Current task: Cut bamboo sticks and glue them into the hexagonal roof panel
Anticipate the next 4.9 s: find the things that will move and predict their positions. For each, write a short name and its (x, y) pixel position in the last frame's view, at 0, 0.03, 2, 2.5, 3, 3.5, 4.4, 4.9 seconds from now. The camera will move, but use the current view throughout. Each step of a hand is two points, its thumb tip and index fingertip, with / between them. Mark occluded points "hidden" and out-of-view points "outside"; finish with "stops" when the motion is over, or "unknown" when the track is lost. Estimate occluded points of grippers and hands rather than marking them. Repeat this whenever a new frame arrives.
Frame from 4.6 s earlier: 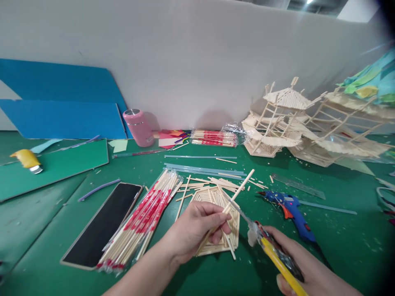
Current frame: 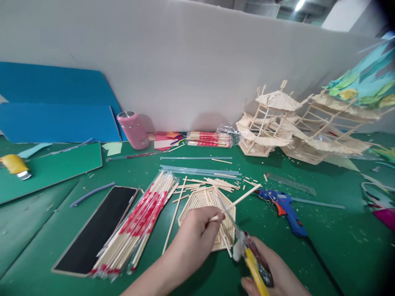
scissors with red and yellow handles: (248, 249) (248, 250) hidden hidden (283, 247) stops
long bamboo stick: (226, 209) (226, 209) (230, 214) (233, 220) (222, 209) (224, 219) (215, 221) (207, 212)
short bamboo stick: hidden hidden (211, 222) (210, 237) (209, 215) hidden hidden (201, 209)
left hand: (221, 215)/(220, 239) (220, 216)/(220, 237) (232, 219)/(227, 242) (230, 223)/(231, 242) (227, 212)/(230, 223) (214, 230)/(221, 237) (205, 223)/(208, 230) (217, 203)/(223, 209)

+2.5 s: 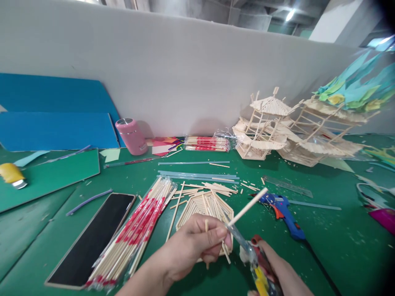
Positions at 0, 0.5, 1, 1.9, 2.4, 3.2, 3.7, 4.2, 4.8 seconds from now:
long bamboo stick: (230, 224) (220, 214) (222, 224) (213, 226) (205, 217) (198, 221) (199, 218) (198, 217) (198, 226)
short bamboo stick: (207, 243) (206, 220) hidden hidden (198, 214) (204, 214) (205, 218) (204, 215) (220, 210)
left hand: (227, 227)/(228, 247) (224, 217)/(227, 228) (212, 236)/(219, 243) (203, 228)/(206, 235) (214, 208)/(220, 214) (206, 199)/(207, 199) (211, 203)/(212, 204) (205, 199)/(208, 202) (206, 203)/(206, 203)

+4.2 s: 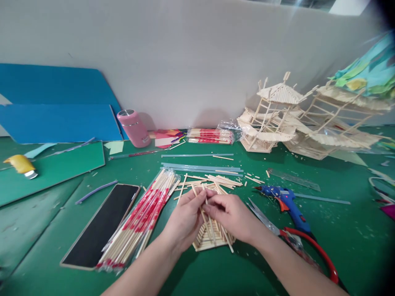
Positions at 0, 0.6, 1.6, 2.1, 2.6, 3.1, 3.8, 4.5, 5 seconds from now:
scissors with red and yellow handles: (286, 240) (286, 240) (286, 240) (286, 240) (286, 240) (287, 244) (275, 245) (252, 244) (252, 247)
long bamboo stick: (201, 207) (201, 217) (214, 212) (214, 212) hidden hidden hidden hidden hidden
short bamboo stick: (207, 206) (223, 201) (220, 208) (227, 215) (227, 215) hidden hidden hidden hidden
long bamboo stick: (181, 193) (181, 193) (181, 193) (180, 199) (209, 205) (233, 206) (263, 226) (238, 212) (237, 212)
left hand: (208, 190)/(211, 193) (209, 194)/(208, 195) (185, 204)/(186, 199) (174, 204)/(172, 212) (207, 212)/(208, 222) (238, 221)/(230, 237) (276, 231)/(277, 241) (249, 218)/(249, 237) (249, 220)/(247, 238)
right hand: (207, 205)/(210, 217) (226, 202)/(228, 208) (222, 211)/(228, 221) (256, 226)/(260, 238) (317, 206)/(278, 192) (305, 264)/(300, 247) (289, 271)/(288, 247) (270, 262)/(255, 257) outside/(264, 285)

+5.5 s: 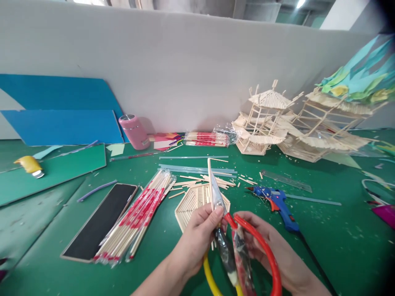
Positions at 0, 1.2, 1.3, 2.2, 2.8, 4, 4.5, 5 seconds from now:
scissors with red and yellow handles: (230, 234) (218, 223) (219, 224) (215, 219) (222, 223) (231, 233) (261, 232) (256, 237)
long bamboo stick: (212, 202) (195, 200) (195, 200) (202, 210) (205, 210) (217, 210) (202, 208) (185, 192)
left hand: (224, 208)/(225, 222) (217, 202)/(220, 214) (218, 202)/(222, 214) (223, 209)/(227, 211) (229, 210)/(230, 229) (238, 211)/(241, 222) (205, 199)/(213, 202) (189, 186)/(194, 185)
right hand: (248, 236)/(236, 224) (250, 231)/(244, 205) (251, 225)/(243, 202) (234, 227)/(228, 224) (242, 223)/(236, 210) (238, 250)/(241, 214) (268, 247)/(269, 230) (270, 241)/(270, 219)

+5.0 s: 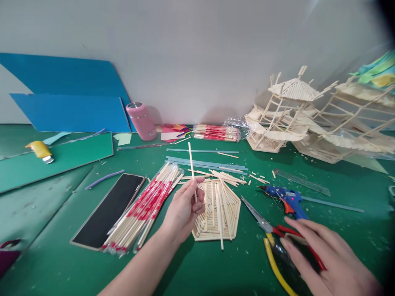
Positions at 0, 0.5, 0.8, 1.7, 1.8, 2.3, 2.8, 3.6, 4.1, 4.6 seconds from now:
short bamboo stick: (228, 214) (208, 190) (202, 194) (220, 200) (217, 205) (239, 197) (234, 199) (240, 185) (241, 180) (236, 181)
long bamboo stick: (195, 187) (189, 181) (187, 181) (217, 203) (220, 207) (235, 193) (230, 190) (240, 170) (243, 163) (238, 165)
left hand: (199, 181)/(204, 180) (195, 179)/(199, 179) (194, 181)/(196, 180) (222, 205)/(215, 224) (223, 211)/(216, 230) (224, 200)/(229, 212) (236, 198)/(242, 209) (240, 190)/(248, 198) (240, 185)/(248, 192) (235, 185)/(244, 193)
right hand: (286, 245)/(286, 222) (207, 193)/(210, 197) (205, 195)/(207, 199) (230, 194)/(222, 195) (229, 208)/(226, 214) (232, 182)/(232, 191) (230, 186)/(222, 182) (237, 175)/(233, 174) (238, 173)/(234, 169) (234, 173)/(231, 171)

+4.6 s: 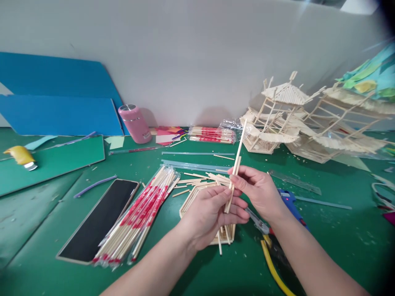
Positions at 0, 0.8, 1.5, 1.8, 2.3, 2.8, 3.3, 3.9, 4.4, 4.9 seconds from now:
scissors with red and yellow handles: (273, 242) (273, 242) (273, 242) (273, 242) (273, 242) (273, 242) (273, 242) (273, 242) (280, 241) (281, 240)
short bamboo stick: (234, 186) (233, 189) (231, 190) (233, 192) (228, 205) (220, 208) (214, 206) (215, 206) (222, 210) (221, 209)
long bamboo stick: (235, 169) (232, 173) (231, 174) (233, 175) (225, 181) (217, 185) (211, 186) (213, 185) (224, 186) (224, 185)
left hand: (233, 189)/(242, 197) (237, 194)/(242, 200) (237, 194)/(241, 199) (240, 196)/(242, 204) (224, 181)/(228, 180) (226, 182)/(229, 183) (219, 178)/(220, 181) (221, 178)/(223, 182) (232, 187)/(235, 190) (232, 186)/(237, 193)
right hand: (231, 177)/(228, 175) (229, 175)/(223, 181) (229, 175)/(228, 187) (229, 177)/(232, 191) (224, 191)/(237, 207) (215, 192)/(218, 206) (210, 209)/(228, 219) (246, 219)/(243, 224) (298, 265)/(290, 239) (287, 257)/(282, 230)

